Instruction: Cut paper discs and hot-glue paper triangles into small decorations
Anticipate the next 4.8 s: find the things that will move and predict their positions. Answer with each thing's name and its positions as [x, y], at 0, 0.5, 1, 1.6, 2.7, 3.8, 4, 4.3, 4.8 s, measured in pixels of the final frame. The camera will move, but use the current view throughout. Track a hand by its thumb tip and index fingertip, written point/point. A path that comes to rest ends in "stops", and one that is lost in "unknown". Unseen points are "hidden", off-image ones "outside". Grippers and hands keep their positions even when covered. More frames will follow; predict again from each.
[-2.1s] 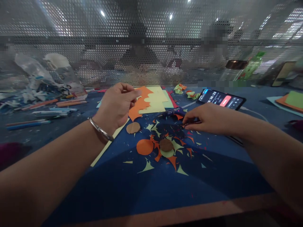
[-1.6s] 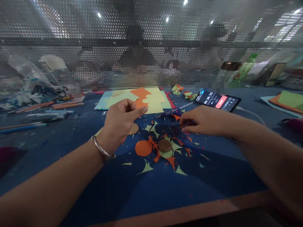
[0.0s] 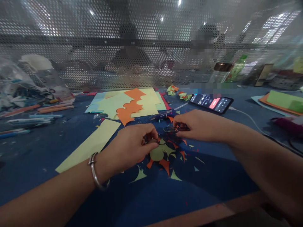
brown cardboard disc: [151, 139] [145, 117] [147, 116] [133, 116] hidden hidden hidden hidden hidden
orange paper disc: [136, 155] [136, 155] [136, 155] [136, 155] [136, 155] [136, 158] [135, 154] [141, 134] [146, 129]
dark-handled scissors: [177, 129] [182, 126] [187, 121] [187, 119] [185, 118] [185, 118] [185, 118] [185, 118] [184, 144]
left hand: [155, 143]/[154, 142] [148, 120]/[147, 112] [145, 121]/[145, 112] [140, 120]/[140, 118] [135, 154]/[136, 147] [140, 157]/[133, 153] [137, 154]/[139, 148] [145, 134]/[141, 133] [148, 125]/[143, 122]
right hand: [177, 133]/[179, 131] [179, 129]/[178, 129] [178, 125]/[180, 126] [178, 122]/[182, 125] [178, 119]/[180, 120] [176, 119]/[179, 118] [175, 119]/[179, 119] [174, 118]/[178, 119] [178, 135]/[177, 136]

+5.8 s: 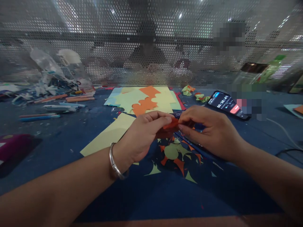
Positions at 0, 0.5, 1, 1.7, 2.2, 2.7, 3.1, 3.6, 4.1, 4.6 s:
orange paper disc: [170, 125] [171, 123] [171, 122] [170, 124] [172, 124] [172, 126] [175, 124] [178, 127] [170, 121] [174, 122]
left hand: [174, 119]/[174, 121] [180, 126]/[176, 121] [180, 126]/[173, 122] [177, 127]/[172, 124] [176, 129]/[173, 125] [168, 132]/[168, 129] [174, 128]/[172, 123] [180, 133]/[177, 131] [174, 124]/[166, 121] [170, 131]/[170, 126]
right hand: [181, 126]/[180, 128] [177, 126]/[181, 127] [175, 129]/[181, 126] [175, 129]/[179, 127] [176, 130]/[181, 133] [176, 131]/[181, 134] [179, 130]/[183, 132] [180, 134]/[183, 136] [185, 122]/[186, 125] [183, 122]/[185, 127]

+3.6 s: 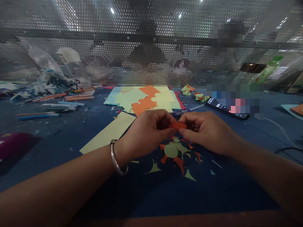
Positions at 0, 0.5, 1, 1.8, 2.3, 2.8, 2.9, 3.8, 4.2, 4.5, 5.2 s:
orange paper disc: [178, 125] [170, 120] [174, 121] [174, 128] [174, 130] [169, 120] [169, 120] [174, 123] stops
left hand: [180, 132]/[176, 129] [174, 123]/[166, 119] [170, 130]/[170, 125] [180, 133]/[176, 132] [180, 133]/[176, 139] [173, 120]/[169, 123] [173, 122]/[169, 125] [179, 121]/[176, 126] [180, 131]/[180, 124] [185, 129]/[179, 124] [175, 121]/[174, 120]
right hand: [180, 133]/[183, 135] [185, 121]/[186, 124] [183, 121]/[184, 126] [182, 128]/[183, 132] [180, 127]/[181, 132] [180, 129]/[172, 127] [180, 129]/[172, 128] [179, 127]/[179, 129] [180, 125]/[180, 128] [179, 125]/[180, 128] [178, 127]/[178, 129]

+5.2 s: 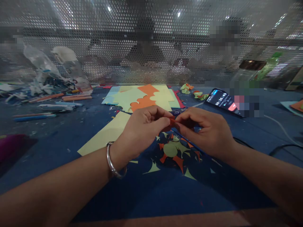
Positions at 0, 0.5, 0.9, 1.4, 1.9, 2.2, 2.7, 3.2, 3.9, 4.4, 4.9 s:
left hand: [173, 120]/[173, 119] [173, 118]/[175, 118] [175, 116]/[175, 118] [177, 125]/[175, 116] [176, 124]/[174, 113] [171, 124]/[174, 112] [165, 126]/[173, 113] [176, 116]/[174, 120] [177, 129]/[172, 117] [179, 124]/[177, 117] [179, 124]/[180, 111]
right hand: [176, 126]/[177, 127] [177, 126]/[174, 127] [176, 125]/[174, 127] [175, 123]/[179, 125] [173, 123]/[179, 123] [174, 123]/[178, 124] [174, 125]/[178, 126] [176, 123]/[179, 126] [174, 125]/[180, 127] [175, 123]/[182, 125] [176, 121]/[182, 123]

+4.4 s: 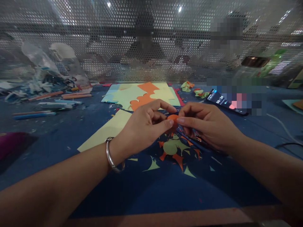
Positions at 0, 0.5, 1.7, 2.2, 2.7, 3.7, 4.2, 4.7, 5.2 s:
left hand: [180, 122]/[177, 115] [180, 121]/[180, 109] [178, 126]/[174, 115] [176, 124]/[172, 128] [177, 121]/[174, 130] [176, 123]/[172, 125] [175, 125]/[172, 121] stops
right hand: [176, 121]/[183, 123] [176, 119]/[182, 121] [175, 120]/[180, 125] stops

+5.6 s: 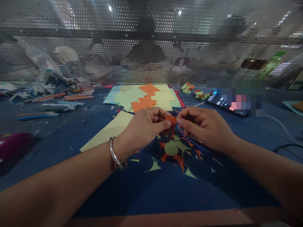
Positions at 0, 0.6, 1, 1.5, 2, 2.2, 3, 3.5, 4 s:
orange paper disc: [171, 121] [171, 122] [171, 122] [172, 120] [164, 116] [163, 122] hidden hidden hidden
light green paper disc: [171, 148] [171, 148] [171, 148] [171, 148] [171, 148] [171, 148] [171, 145] [172, 137] [169, 126]
left hand: [174, 123]/[173, 122] [174, 126]/[172, 123] [174, 125]/[172, 123] [173, 120]/[170, 120] [167, 115]/[161, 114] [167, 120]/[164, 120] [174, 152]/[162, 147] [168, 142]/[168, 142] [170, 127]/[167, 122]
right hand: [176, 120]/[179, 125] [177, 122]/[179, 127] [177, 122]/[179, 126] [178, 120]/[180, 125] [181, 119]/[181, 120] [180, 127]/[179, 128] [181, 145]/[180, 147] [185, 141]/[183, 146] [178, 132]/[172, 123]

